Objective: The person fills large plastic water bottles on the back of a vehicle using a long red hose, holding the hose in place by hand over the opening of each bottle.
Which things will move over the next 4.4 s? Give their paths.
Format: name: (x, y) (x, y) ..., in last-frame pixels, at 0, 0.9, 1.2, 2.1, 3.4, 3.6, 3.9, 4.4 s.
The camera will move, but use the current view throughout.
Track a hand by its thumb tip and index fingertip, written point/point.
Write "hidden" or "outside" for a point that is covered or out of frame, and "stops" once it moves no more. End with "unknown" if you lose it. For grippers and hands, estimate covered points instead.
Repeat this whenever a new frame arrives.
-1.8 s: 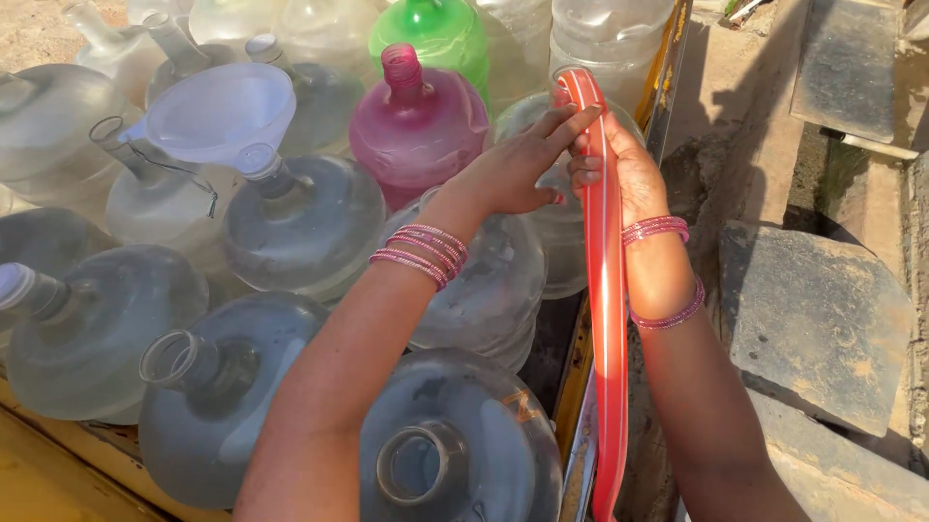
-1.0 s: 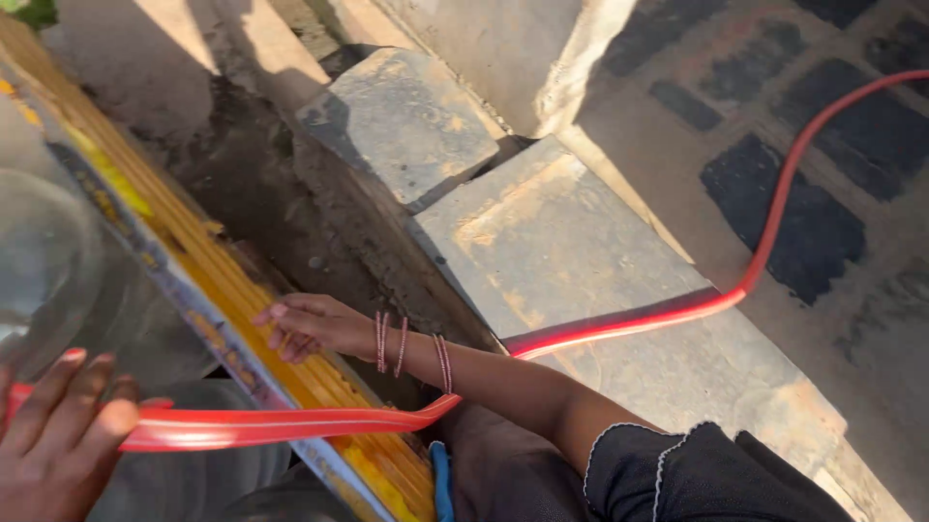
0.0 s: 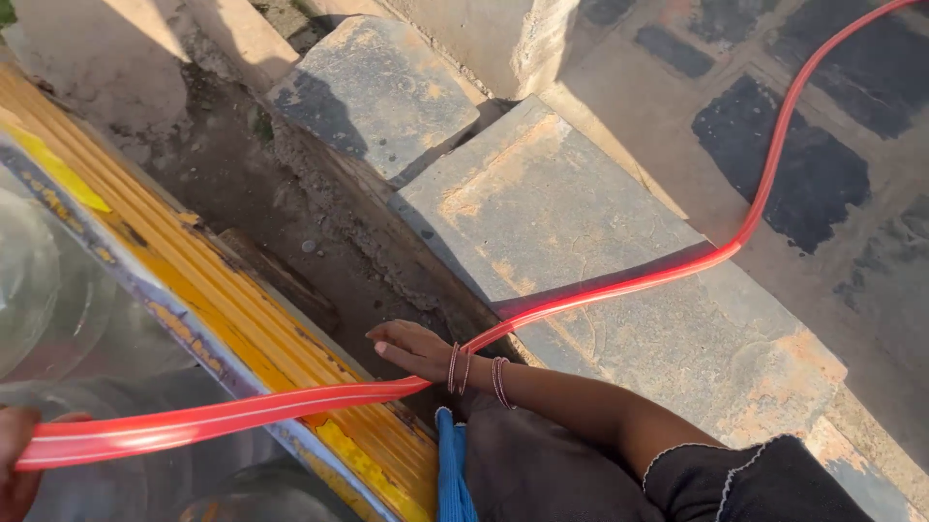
red hose with white stripes: (399, 387) outside outside (113, 521) (122, 514) (119, 515) (113, 519) (110, 521)
left hand: (101, 407)/(63, 410) outside outside outside (58, 511)/(28, 498) (61, 509)/(31, 500) (63, 511)/(29, 507) (59, 512)/(26, 516)
right hand: (385, 349)/(374, 341) outside outside outside outside outside outside outside

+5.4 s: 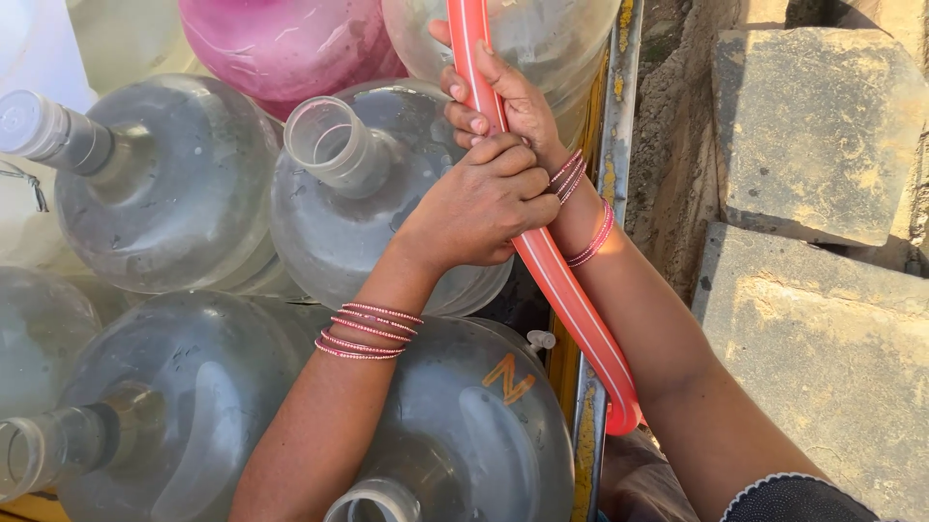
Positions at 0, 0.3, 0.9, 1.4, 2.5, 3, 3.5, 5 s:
left hand: (520, 229)/(535, 216) (521, 230)/(536, 217) (517, 230)/(538, 214) (514, 236)/(532, 220) (527, 232)/(531, 219) (534, 235)/(544, 220) (546, 239)/(548, 227) (534, 246)/(551, 223)
right hand: (486, 42)/(434, 25) (487, 42)/(436, 28) (489, 41)/(437, 26) (482, 45)/(438, 29) outside outside (488, 2)/outside (479, 5)/outside

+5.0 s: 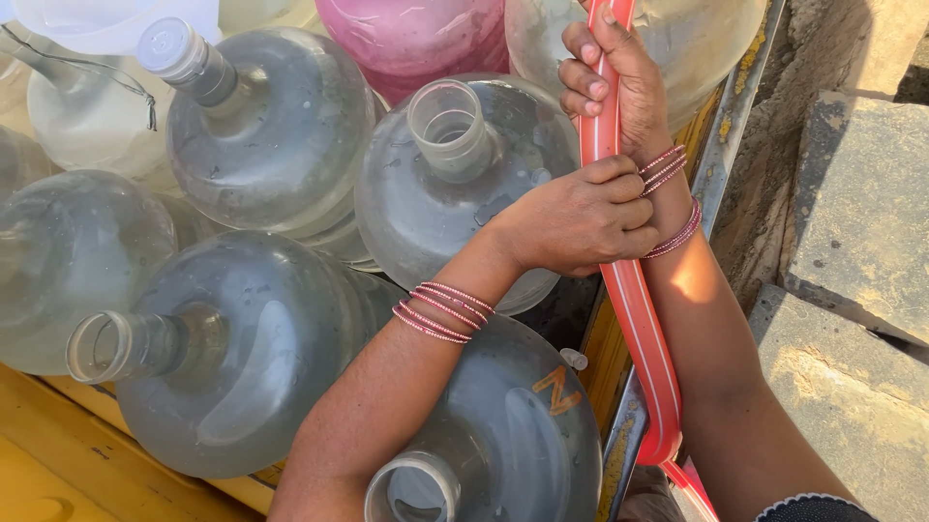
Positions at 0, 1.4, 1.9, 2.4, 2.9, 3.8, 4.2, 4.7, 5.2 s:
right hand: (614, 13)/outside (614, 10)/(606, 30) (612, 11)/(609, 36) (606, 12)/(608, 37) (604, 13)/(606, 39) (608, 14)/(607, 35) (609, 14)/(609, 30) (610, 16)/(607, 24) (607, 19)/(604, 23)

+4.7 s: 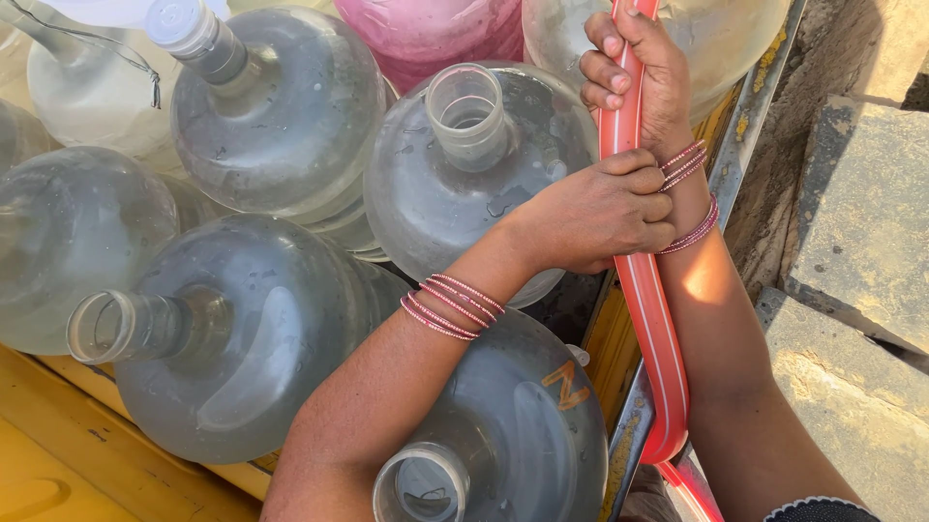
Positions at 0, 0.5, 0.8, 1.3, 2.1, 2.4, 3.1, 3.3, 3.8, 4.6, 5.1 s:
left hand: (626, 251)/(642, 237) (627, 250)/(640, 236) (624, 253)/(640, 236) (625, 249)/(655, 238) (623, 251)/(648, 239) (653, 236)/(662, 235) (660, 232)/(718, 228) (655, 231)/(715, 226) (655, 237)/(705, 236) (648, 240)/(695, 240) (637, 238)/(689, 233)
right hand: (632, 9)/(629, 17) (629, 12)/(625, 16) (629, 12)/(621, 8) (632, 12)/outside (634, 12)/outside (638, 13)/outside (638, 9)/outside (634, 12)/outside (636, 21)/outside (625, 36)/(596, 8) (610, 46)/(584, 16)

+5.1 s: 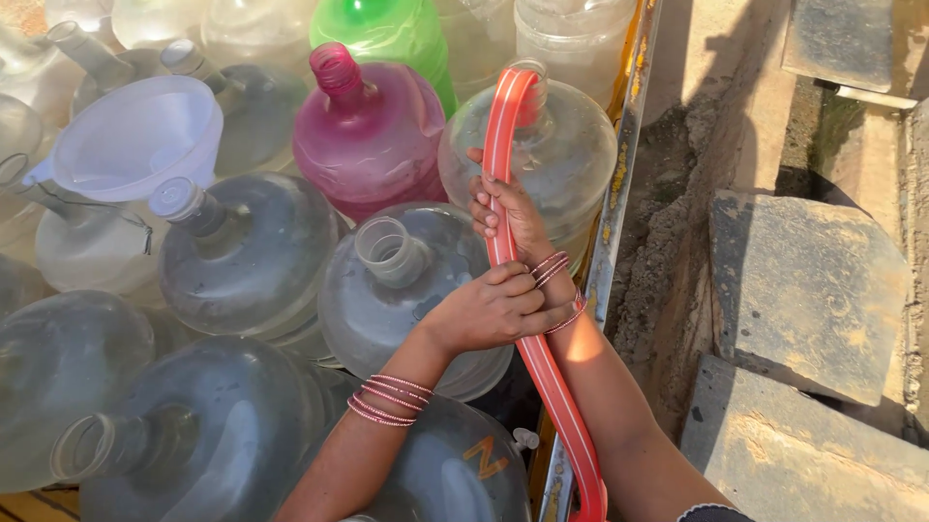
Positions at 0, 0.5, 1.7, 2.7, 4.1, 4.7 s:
red hose with white stripes: (536, 352) (534, 352) (538, 349) (538, 356) (552, 374) (473, 455)
left hand: (533, 318)/(569, 310) (528, 314)/(568, 306) (538, 319)/(576, 308) (512, 347)/(553, 319) (540, 223)/(497, 211) (483, 203)/(501, 192)
right hand: (488, 176)/(471, 154) (489, 178)/(470, 155) (497, 173)/(476, 151) (506, 160)/(480, 148) (577, 389)/(540, 366) (479, 361)/(430, 358)

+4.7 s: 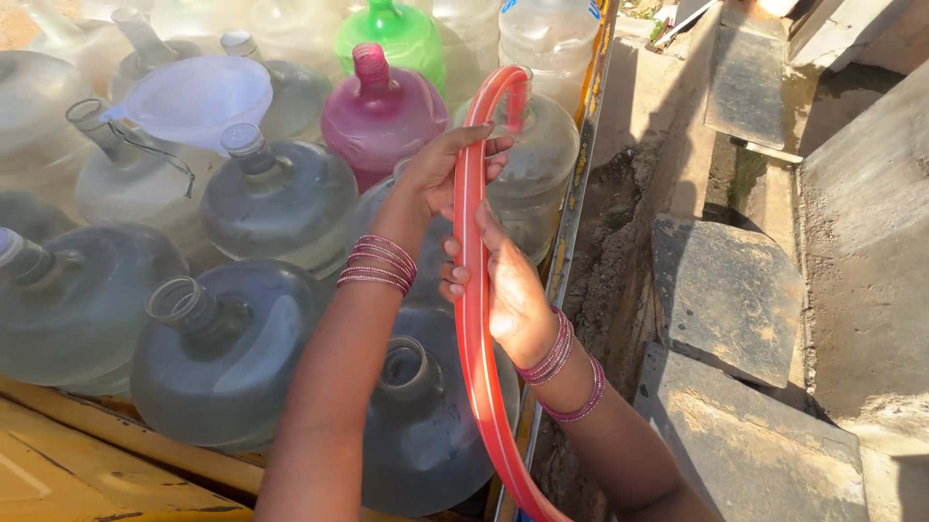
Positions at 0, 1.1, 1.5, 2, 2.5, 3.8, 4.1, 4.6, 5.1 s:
red hose with white stripes: (473, 319) (496, 278) (498, 294) (502, 294) (513, 299) (511, 291) (514, 298) stops
left hand: (482, 128)/(493, 129) (476, 129)/(470, 133) (488, 141)/(477, 145) (497, 147)/(484, 149) (513, 146)/(497, 147) stops
right hand: (488, 208)/(449, 216) (480, 166)/(462, 168) (469, 203)/(469, 210) (478, 209)/(477, 215) (494, 210)/(489, 220) stops

